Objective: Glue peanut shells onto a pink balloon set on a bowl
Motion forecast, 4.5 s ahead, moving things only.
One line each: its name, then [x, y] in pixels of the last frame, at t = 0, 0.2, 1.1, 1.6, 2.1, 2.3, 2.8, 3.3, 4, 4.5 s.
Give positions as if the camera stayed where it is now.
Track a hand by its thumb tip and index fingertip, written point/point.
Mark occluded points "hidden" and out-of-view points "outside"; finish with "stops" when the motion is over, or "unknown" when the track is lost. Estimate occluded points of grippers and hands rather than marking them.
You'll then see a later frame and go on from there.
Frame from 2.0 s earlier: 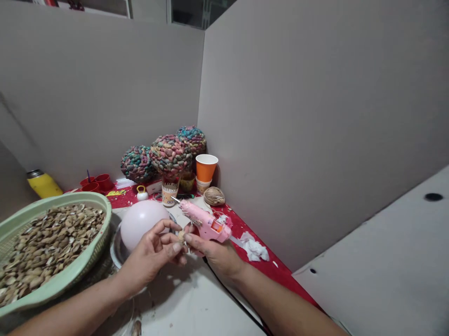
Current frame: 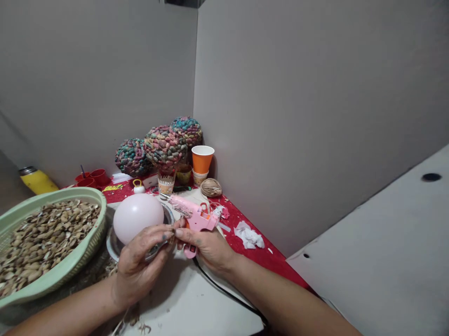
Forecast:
pink hot glue gun: [194, 216] [195, 213] [198, 218] [202, 211] [200, 225] [200, 231] [196, 236] [195, 235] [196, 233] [194, 231]
peanut shell: [172, 233] [173, 232] [167, 233] [178, 247] [148, 210] stops
left hand: [165, 247]/[170, 237] [167, 249]/[175, 240] [167, 232]/[165, 232] [180, 253]/[173, 245] [151, 214]/[144, 212] [150, 214]/[146, 211] [151, 212]/[144, 206] [153, 215]/[144, 208] stops
right hand: [175, 231]/[174, 232] [176, 230]/[177, 230] [178, 230]/[177, 230] [187, 219]/[186, 234] [183, 234]/[191, 239] [181, 240]/[196, 244] [178, 245]/[192, 247] [177, 244]/[194, 248] [177, 240]/[197, 246] [178, 238]/[197, 245]

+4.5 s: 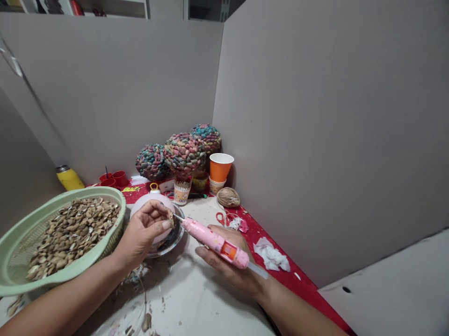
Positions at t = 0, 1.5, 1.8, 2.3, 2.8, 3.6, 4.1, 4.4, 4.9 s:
pink hot glue gun: [214, 242] [213, 244] [213, 244] [213, 246] [214, 248] [214, 250] [213, 251] [218, 241] [214, 239]
peanut shell: [170, 217] [169, 215] [168, 214] [167, 213] [166, 213] [168, 215] [167, 213] [157, 214] [102, 216]
left hand: [172, 222]/[164, 215] [168, 218]/[162, 207] [166, 216]/[160, 205] [164, 214]/[159, 203] [164, 213]/[157, 203] [167, 218]/[159, 206] [166, 213]/[158, 202] [152, 215]/[148, 200] [96, 222]/[92, 200]
right hand: [197, 247]/[216, 257] [196, 249]/[217, 260] [196, 249]/[217, 259] [196, 250]/[217, 262] [196, 252]/[214, 263] [195, 255]/[214, 265] [194, 254]/[212, 265] [198, 241]/[216, 253] [214, 249]/[221, 241]

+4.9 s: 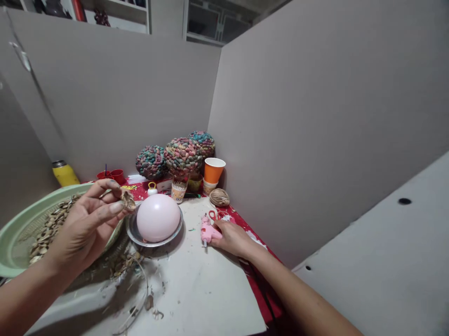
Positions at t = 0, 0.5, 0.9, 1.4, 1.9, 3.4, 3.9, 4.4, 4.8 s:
peanut shell: [128, 201] [115, 203] [115, 202] [122, 201] [135, 206] [155, 207] [154, 209] stops
left hand: [126, 203]/[118, 188] [111, 203]/[106, 190] [112, 202]/[107, 192] [119, 200]/[115, 193] [137, 206]/[131, 197] [150, 213]/[157, 212] [153, 210]/[156, 213] [152, 194]/[154, 190] [153, 201]/[159, 198]
right hand: [208, 240]/[215, 234] [167, 206]/[179, 179] [152, 215]/[161, 183] [158, 230]/[159, 183] [160, 243]/[162, 188] unknown

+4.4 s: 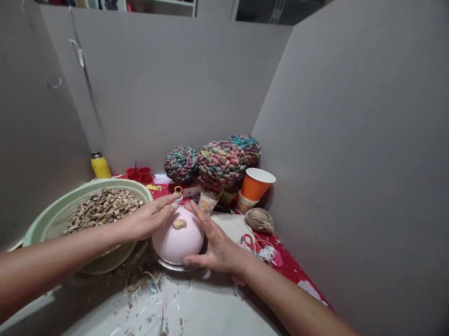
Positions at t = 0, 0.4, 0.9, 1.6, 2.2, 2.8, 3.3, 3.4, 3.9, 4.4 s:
pink hot glue gun: [238, 281] [238, 281] [238, 281] [238, 281] [238, 281] [238, 281] [238, 281] [238, 281] [256, 275] [309, 276]
peanut shell: [180, 224] [180, 224] [176, 228] [174, 227] [172, 228] [189, 233] stops
left hand: [180, 205]/[182, 197] [180, 213]/[185, 207] [177, 217]/[189, 213] [178, 216]/[187, 212] [178, 217]/[189, 211] [174, 207]/[178, 192] outside outside outside outside
right hand: [184, 264]/[193, 206] [190, 230]/[180, 221] [179, 230]/[176, 231] [187, 227]/[178, 226] [180, 229]/[174, 228] [240, 269]/[242, 273] [261, 271]/[259, 282] [253, 278]/[252, 266] [259, 280]/[255, 261] [280, 272]/[268, 271]

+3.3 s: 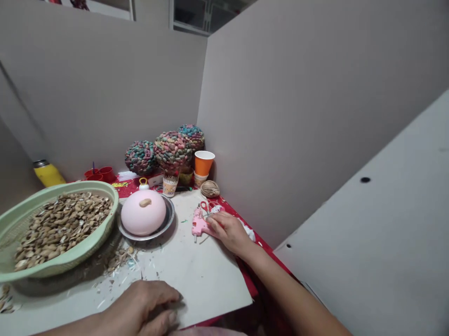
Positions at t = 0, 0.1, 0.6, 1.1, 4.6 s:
pink hot glue gun: [201, 225] [201, 225] [204, 224] [222, 207] hidden
left hand: [173, 317]/[184, 315] [176, 310]/[183, 315] [177, 293]/[185, 295] [177, 287]/[184, 288] [67, 244]/[71, 242]
right hand: [207, 221]/[208, 229] [205, 229]/[205, 222] [208, 227]/[205, 217] [211, 212]/[208, 217] unknown

